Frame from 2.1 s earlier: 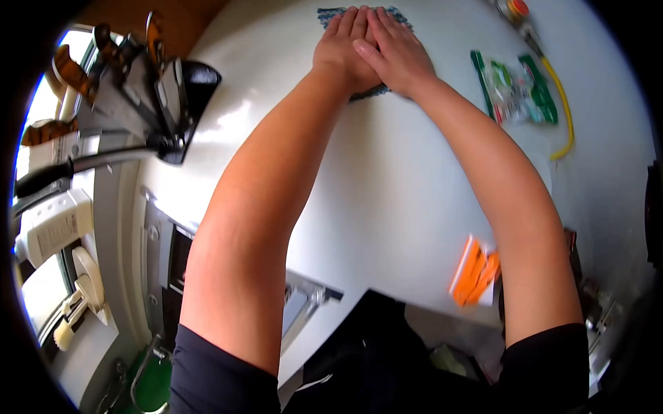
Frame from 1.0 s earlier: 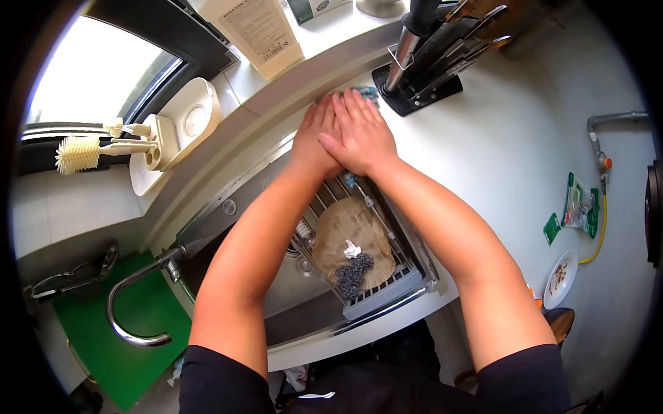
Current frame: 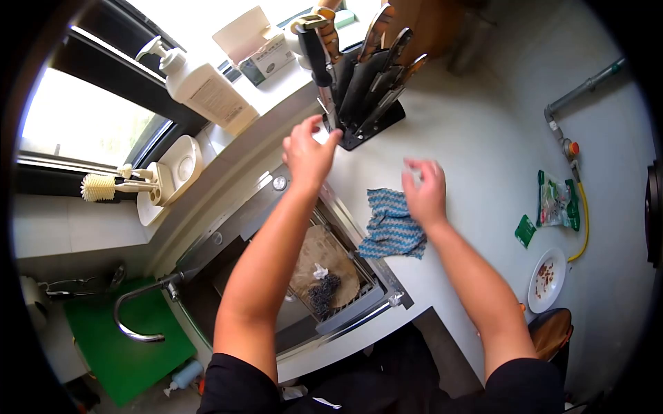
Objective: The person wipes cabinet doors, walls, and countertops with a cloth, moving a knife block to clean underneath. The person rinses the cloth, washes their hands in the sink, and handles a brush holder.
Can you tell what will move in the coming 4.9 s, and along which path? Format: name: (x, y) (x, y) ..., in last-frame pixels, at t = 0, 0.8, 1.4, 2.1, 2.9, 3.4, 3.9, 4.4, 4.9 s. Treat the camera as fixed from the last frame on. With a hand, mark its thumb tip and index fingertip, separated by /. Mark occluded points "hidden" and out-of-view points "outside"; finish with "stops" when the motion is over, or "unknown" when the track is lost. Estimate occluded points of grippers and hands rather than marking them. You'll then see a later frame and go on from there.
blue zigzag cleaning cloth: (394, 225) (394, 225) (394, 225) (397, 132) (379, 195) (387, 128) (414, 191) (451, 256) (367, 143)
black knife block with knives: (365, 98) (456, 101) (485, 134) stops
left hand: (338, 135)/(321, 122) (434, 115)/(428, 106) (442, 175)/(446, 163) (394, 136)/(389, 109) (374, 212)/(373, 178) (385, 136)/(379, 110) (419, 212)/(418, 177) (445, 276)/(451, 249) (377, 162)/(364, 134)
right hand: (401, 177)/(408, 159) (474, 93)/(472, 92) (481, 169)/(489, 161) (385, 133)/(399, 107) (366, 212)/(382, 178) (375, 133)/(391, 103) (410, 208)/(427, 177) (437, 272)/(463, 243) (365, 158)/(381, 124)

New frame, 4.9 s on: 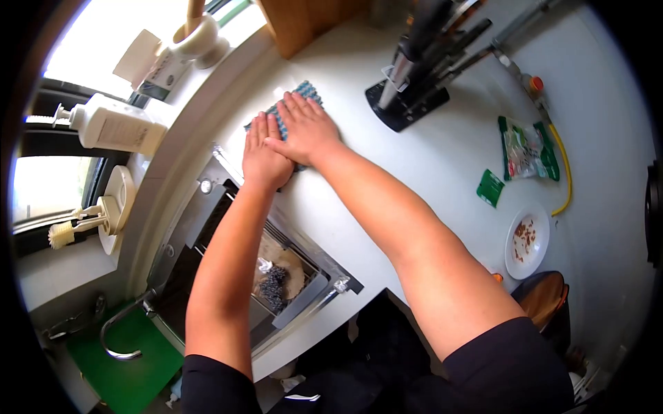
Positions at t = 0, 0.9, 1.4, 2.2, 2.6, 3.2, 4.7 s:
blue zigzag cleaning cloth: (284, 124) (471, 133) (433, 235) (416, 266) stops
black knife block with knives: (416, 83) (416, 83) (416, 83) (418, 69) (361, 65) (260, 93) (261, 96)
cream oblong tray: (116, 209) (116, 209) (116, 209) (116, 209) (116, 209) (116, 209) (257, 204)
cream bottle brush set: (81, 225) (81, 225) (81, 225) (81, 225) (81, 225) (81, 225) (224, 237)
cream brush holder cup: (109, 214) (109, 214) (109, 214) (109, 214) (109, 214) (109, 214) (240, 215)
left hand: (289, 143)/(272, 117) (463, 140)/(467, 114) (425, 249)/(432, 215) (395, 99)/(381, 84) (328, 92)/(317, 79) (226, 128)/(216, 123) (238, 244)/(241, 245)
right hand: (272, 143)/(286, 101) (454, 129)/(477, 112) (419, 241)/(449, 217) (421, 88)/(425, 90) (366, 82)/(374, 84) (273, 100)/(283, 100) (320, 190)/(329, 187)

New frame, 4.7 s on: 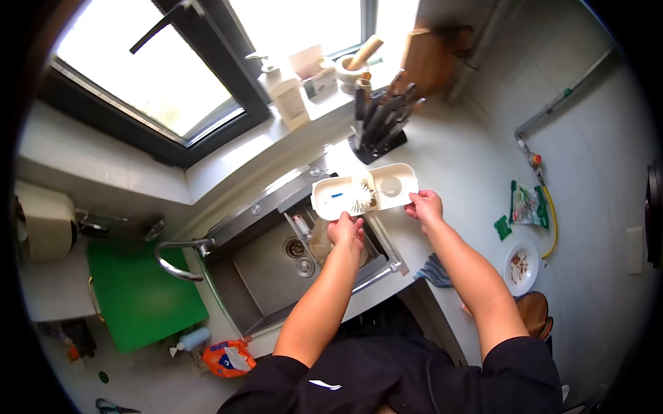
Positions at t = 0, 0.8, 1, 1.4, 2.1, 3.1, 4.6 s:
cream oblong tray: (365, 191) (449, 167) (446, 166) (442, 170) stops
cream bottle brush set: (363, 195) (455, 148) (460, 146) (451, 137) (433, 132) stops
cream brush holder cup: (364, 190) (453, 169) (447, 165) stops
left hand: (345, 212)/(345, 214) (430, 166)/(432, 171) (424, 156)/(423, 166) (425, 174)/(428, 181) (418, 137)/(410, 140) (220, 263)/(210, 258) (263, 257)/(271, 262)
right hand: (410, 193)/(413, 194) (474, 189)/(474, 192) (467, 195)/(464, 200) (478, 185)/(478, 190) (447, 172)/(450, 166) (252, 265)/(247, 267) (258, 256)/(254, 266)

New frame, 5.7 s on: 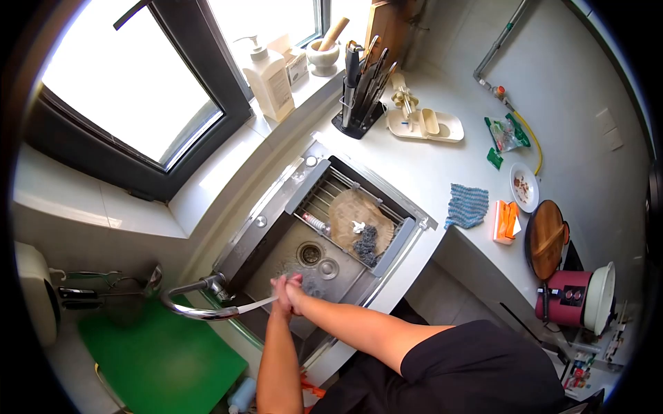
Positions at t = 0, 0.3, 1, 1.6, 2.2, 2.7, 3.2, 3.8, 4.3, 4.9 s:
left hand: (282, 275)/(296, 278) (261, 291)/(271, 289) (251, 282)/(254, 277) (295, 293)/(303, 293) (295, 304)/(294, 297) (312, 294)/(314, 288) (312, 277)/(314, 273) (306, 282)/(311, 276) (307, 276)/(310, 269) (246, 268)/(263, 248)
right hand: (273, 275)/(277, 278) (259, 295)/(260, 292) (290, 276)/(297, 276) (298, 311)/(292, 305) (282, 310)/(273, 298) (314, 279)/(314, 269) (248, 34)/(238, 48) (254, 34)/(242, 45) (253, 36)/(245, 49) (275, 257)/(276, 258)

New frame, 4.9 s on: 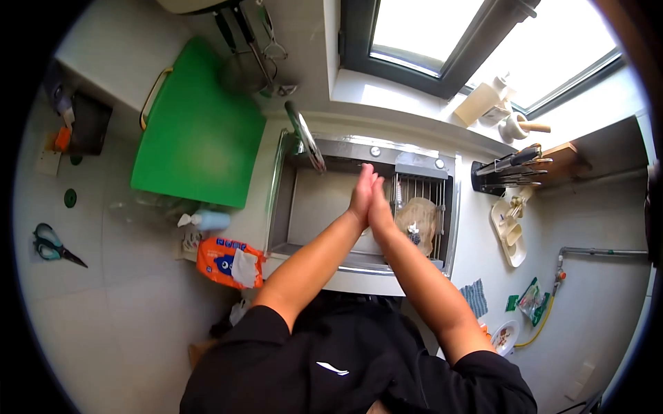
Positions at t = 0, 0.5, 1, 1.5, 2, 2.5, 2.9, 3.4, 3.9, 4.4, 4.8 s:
left hand: (361, 163)/(372, 166) (341, 179)/(366, 179) (312, 194)/(356, 180) (311, 186)/(353, 179) (347, 189)/(355, 195) (346, 194)/(347, 200) (353, 200)/(359, 198) (341, 181)/(341, 186) (337, 188)/(349, 194) (337, 189)/(343, 194) (328, 186)/(340, 191)
right hand: (380, 180)/(369, 180) (365, 174)/(371, 173) (313, 214)/(329, 184) (341, 185)/(356, 173) (340, 192)/(340, 195) (339, 198)/(330, 201) (355, 184)/(345, 184) (350, 182)/(330, 180) (331, 202)/(334, 198) (336, 195)/(325, 196) (327, 195)/(334, 183)

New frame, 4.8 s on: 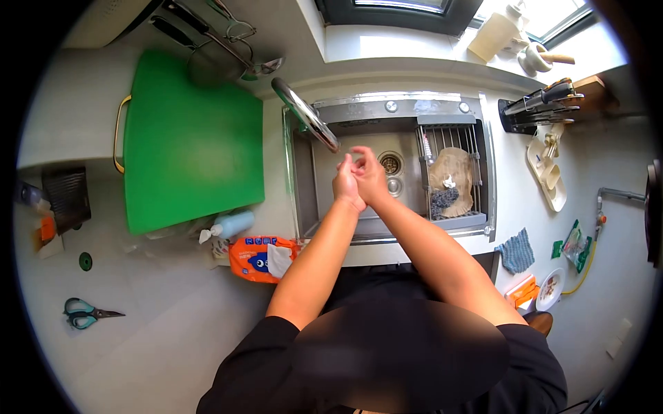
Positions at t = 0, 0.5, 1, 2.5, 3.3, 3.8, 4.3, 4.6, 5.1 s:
left hand: (348, 157)/(363, 160) (316, 114)/(325, 127) (365, 137)/(369, 150) (369, 146)/(382, 163) (366, 141)/(370, 147) (351, 151)/(363, 152) (311, 118)/(310, 123) (332, 131)/(325, 146) (371, 137)/(370, 154)
right hand: (349, 168)/(353, 153) (349, 157)/(345, 158) (373, 152)/(360, 152) (359, 149)/(346, 157) (364, 146)/(345, 152) (352, 155)/(348, 154) (352, 166)/(353, 166) (357, 160)/(351, 164) (370, 147)/(348, 149)

